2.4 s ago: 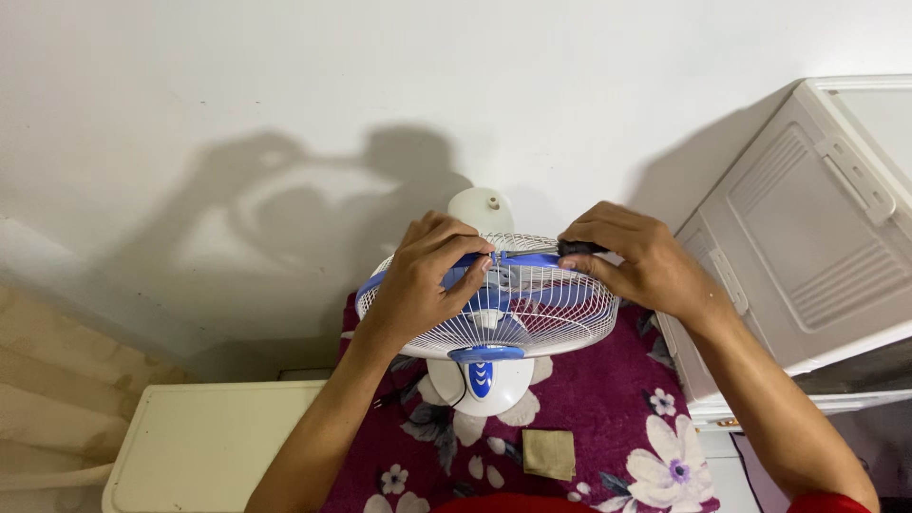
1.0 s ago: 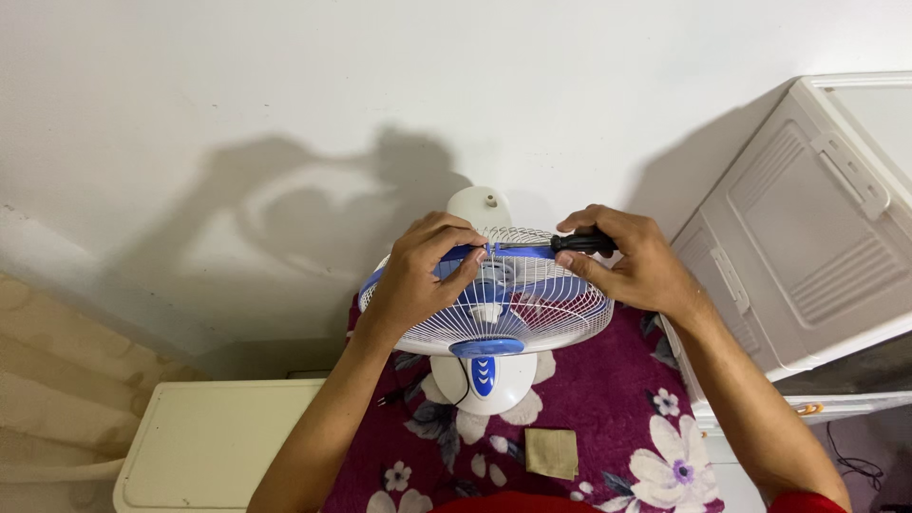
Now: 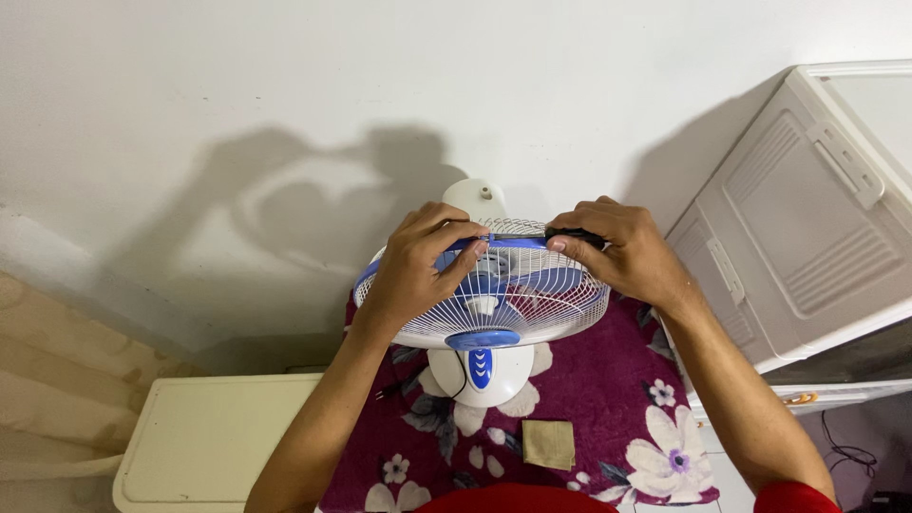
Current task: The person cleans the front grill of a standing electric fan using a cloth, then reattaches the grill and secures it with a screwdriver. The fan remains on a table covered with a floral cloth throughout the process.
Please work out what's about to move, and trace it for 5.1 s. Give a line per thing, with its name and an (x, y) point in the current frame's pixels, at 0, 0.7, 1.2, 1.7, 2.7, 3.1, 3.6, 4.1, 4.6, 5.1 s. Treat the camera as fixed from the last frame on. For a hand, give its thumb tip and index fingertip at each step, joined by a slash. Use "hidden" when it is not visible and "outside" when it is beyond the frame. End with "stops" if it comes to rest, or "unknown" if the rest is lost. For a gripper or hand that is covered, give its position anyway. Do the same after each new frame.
black-handled screwdriver: (559, 235) (548, 239) (558, 233) (561, 238) (531, 228) (541, 224) (603, 253) (617, 272) (615, 267) (593, 264)
left hand: (484, 249)/(484, 237) (487, 251)/(486, 238) (486, 251)/(486, 237) (485, 251)/(484, 232) (449, 289)/(421, 231) (448, 291)/(423, 235) (441, 289)/(414, 236) (433, 291)/(405, 241) (437, 292)/(406, 222) (490, 297)/(458, 226)
right hand: (552, 249)/(550, 234) (549, 241)/(552, 240) (544, 248)/(548, 227) (546, 255)/(556, 235) (502, 246)/(499, 217) (517, 236)/(517, 220) (570, 254)/(573, 239) (583, 266)/(586, 253) (580, 269)/(581, 253) (563, 268)/(565, 253)

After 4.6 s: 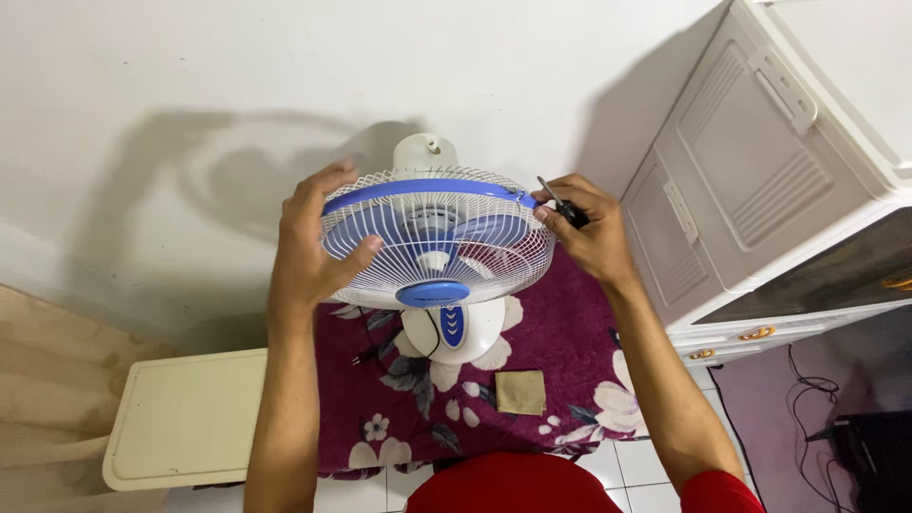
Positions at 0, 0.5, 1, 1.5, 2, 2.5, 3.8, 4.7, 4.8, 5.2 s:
black-handled screwdriver: (566, 208) (543, 206) (560, 218) (571, 220) (569, 209) (527, 190) (473, 186) (552, 190) (538, 167) (500, 171)
left hand: (385, 239)/(350, 172) (440, 242)/(404, 173) (440, 243)/(404, 177) (443, 239)/(408, 176) (437, 250)/(410, 182) (416, 259)/(403, 182) (421, 259)/(407, 181) (418, 240)/(393, 172) (426, 221)/(404, 162) (431, 189)/(429, 174)
right hand: (532, 213)/(533, 197) (514, 212)/(516, 197) (532, 223)/(536, 208) (540, 223)/(544, 211) (538, 214)/(538, 203) (495, 195)/(498, 185) (445, 197)/(445, 178) (512, 201)/(534, 175) (527, 173)/(532, 170) (494, 185)/(492, 165)

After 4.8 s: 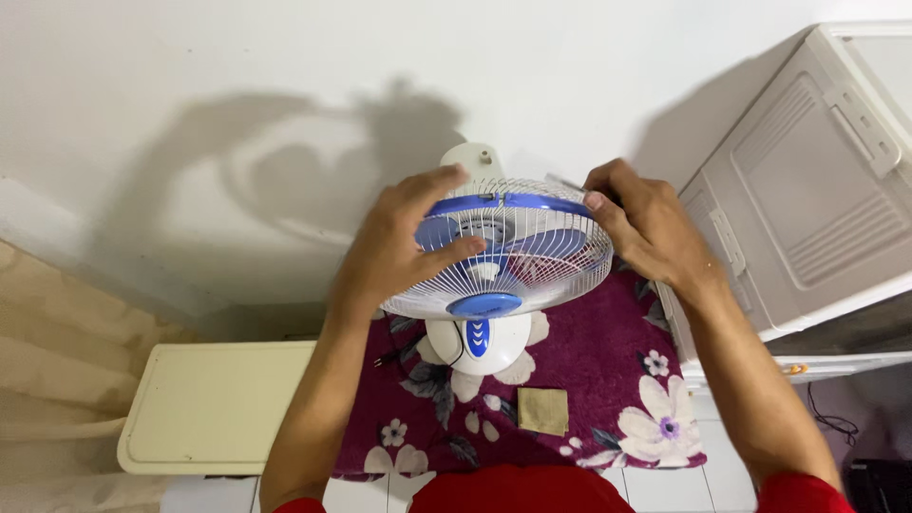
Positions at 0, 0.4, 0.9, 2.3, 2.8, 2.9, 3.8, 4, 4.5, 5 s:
black-handled screwdriver: (598, 192) (562, 196) (567, 200) (560, 207) (570, 208) (571, 208) (514, 397) (510, 405) (529, 417) (529, 417)
left hand: (484, 244)/(464, 180) (489, 209)/(487, 193) (488, 217)/(484, 205) (492, 217)/(488, 204) (492, 214)/(487, 201) (491, 214)/(488, 200) (458, 394)/(445, 369) (448, 409)/(436, 381) (443, 441)/(415, 388) (453, 468)/(412, 403)
right hand: (587, 198)/(590, 194) (555, 210)/(554, 188) (563, 215)/(565, 190) (565, 198)/(570, 208) (554, 222)/(560, 206) (555, 223)/(559, 206) (513, 403)/(512, 387) (510, 407)/(511, 390) (528, 429)/(544, 395) (549, 463)/(581, 409)

